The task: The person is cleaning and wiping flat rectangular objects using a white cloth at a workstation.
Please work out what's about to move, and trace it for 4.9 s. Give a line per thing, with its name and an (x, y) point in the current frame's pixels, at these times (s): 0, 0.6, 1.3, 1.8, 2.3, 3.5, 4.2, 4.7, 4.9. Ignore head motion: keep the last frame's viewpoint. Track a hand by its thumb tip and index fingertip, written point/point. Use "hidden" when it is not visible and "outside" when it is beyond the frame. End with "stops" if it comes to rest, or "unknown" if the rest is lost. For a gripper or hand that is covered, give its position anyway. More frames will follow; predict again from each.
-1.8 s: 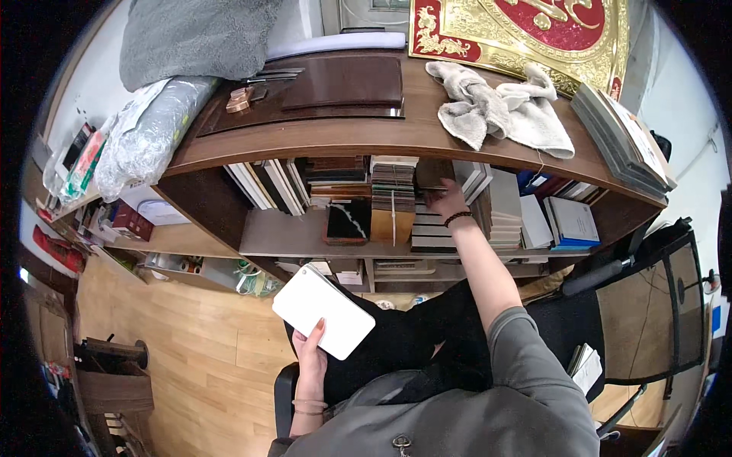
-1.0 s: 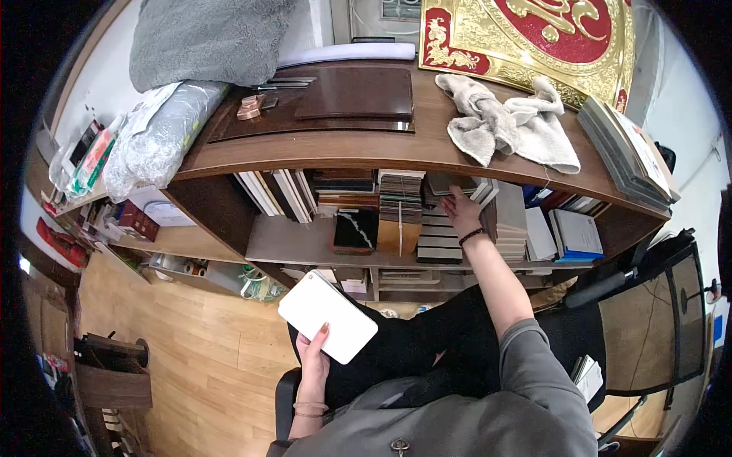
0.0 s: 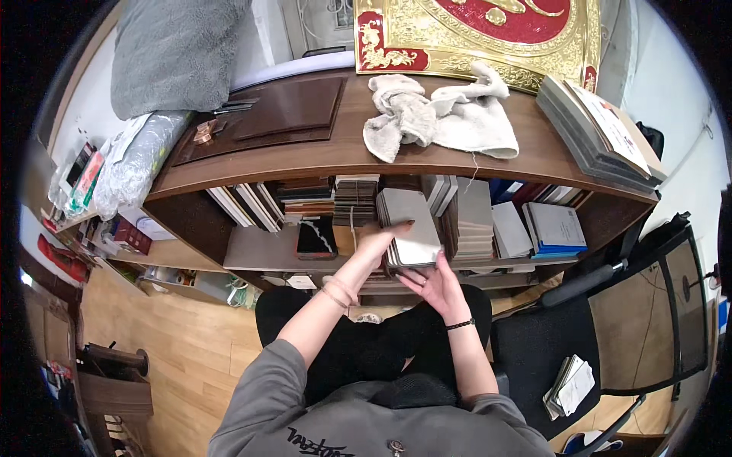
stack of plain white sample cards: (409, 226) (403, 196) (396, 195) (409, 192) (415, 191) (405, 191) hidden hidden hidden
dark brown wood-grain sample card: (409, 266) (397, 249) (397, 249) (397, 249) (397, 249) (406, 247) (409, 187) (406, 189) (397, 190)
left hand: (410, 222)/(409, 225) (317, 319)/(318, 308) (306, 323)/(307, 306) (314, 315)/(316, 300) (316, 314)/(318, 299) (325, 312)/(328, 297) (327, 311)/(332, 295) unknown
right hand: (437, 250)/(413, 254) (411, 202)/(423, 203) (408, 196)/(409, 200) (405, 195)/(419, 194) (415, 195)/(431, 203) (434, 258)/(432, 266) (427, 183)/(429, 195) (419, 187)/(432, 184) (411, 181)/(423, 174)

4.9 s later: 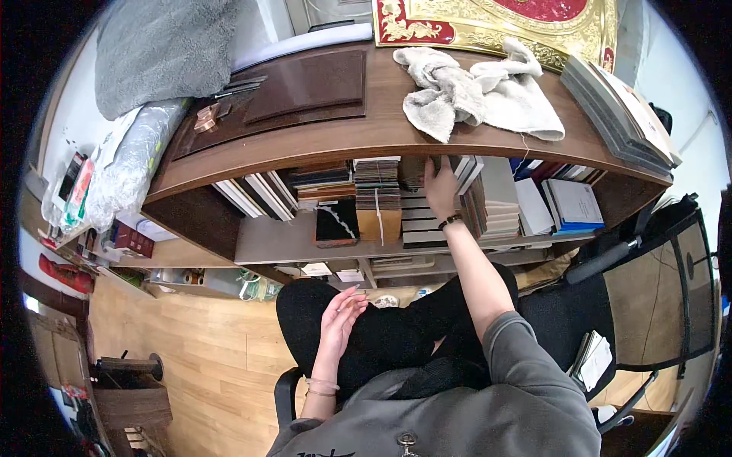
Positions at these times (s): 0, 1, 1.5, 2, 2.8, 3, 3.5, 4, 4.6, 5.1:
dark brown wood-grain sample card: (416, 169) (424, 165) (418, 168) (418, 169) (425, 152) stops
stack of white marble-pattern sample cards: (594, 360) (594, 360) (594, 360) (594, 360) (594, 360) (594, 360) (592, 349) (594, 323) (366, 307) (349, 307)
white cloth: (519, 95) (519, 95) (519, 95) (519, 95) (519, 95) (519, 95) (519, 95) (519, 95) (519, 95) (534, 85)
left hand: (352, 303)/(356, 287) (354, 303)/(358, 287) (352, 306)/(356, 290) (351, 303)/(357, 287) (349, 299)/(353, 282) (346, 298)/(351, 281) (354, 301)/(355, 284) (374, 306)/(385, 287) (320, 338)/(339, 298) (306, 340)/(329, 301)
right hand: (430, 159)/(441, 151) (436, 163)/(456, 153) (409, 181)/(417, 154) (404, 175)/(409, 153) (576, 278)/(585, 262) (585, 351)/(615, 361) (572, 355)/(602, 359) (565, 355)/(606, 306) (466, 83)/(509, 40) (491, 66)/(512, 53)

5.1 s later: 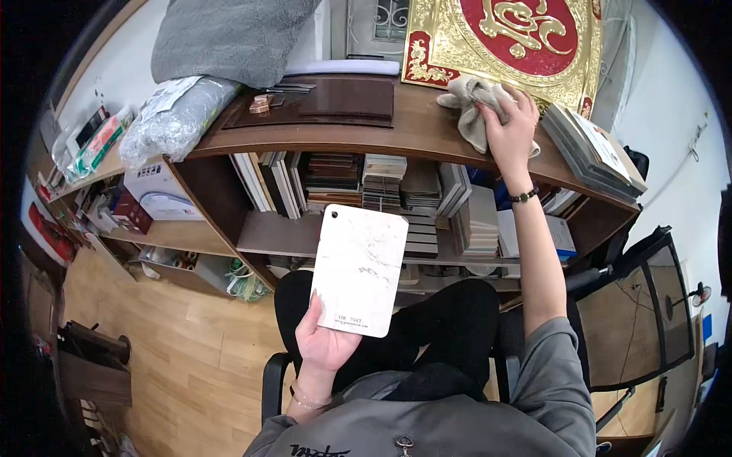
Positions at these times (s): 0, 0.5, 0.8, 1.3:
stack of white marble-pattern sample cards: (358, 271) (371, 265) (376, 264) (420, 280)
white cloth: (515, 120) (497, 112) (536, 153) (456, 262)
left hand: (315, 296)/(340, 267) (329, 298)/(355, 267) (335, 296)/(362, 267) (402, 297)/(420, 273)
right hand: (486, 104)/(502, 97) (490, 115)/(493, 103) (567, 172)/(563, 165) (439, 320)/(450, 282)

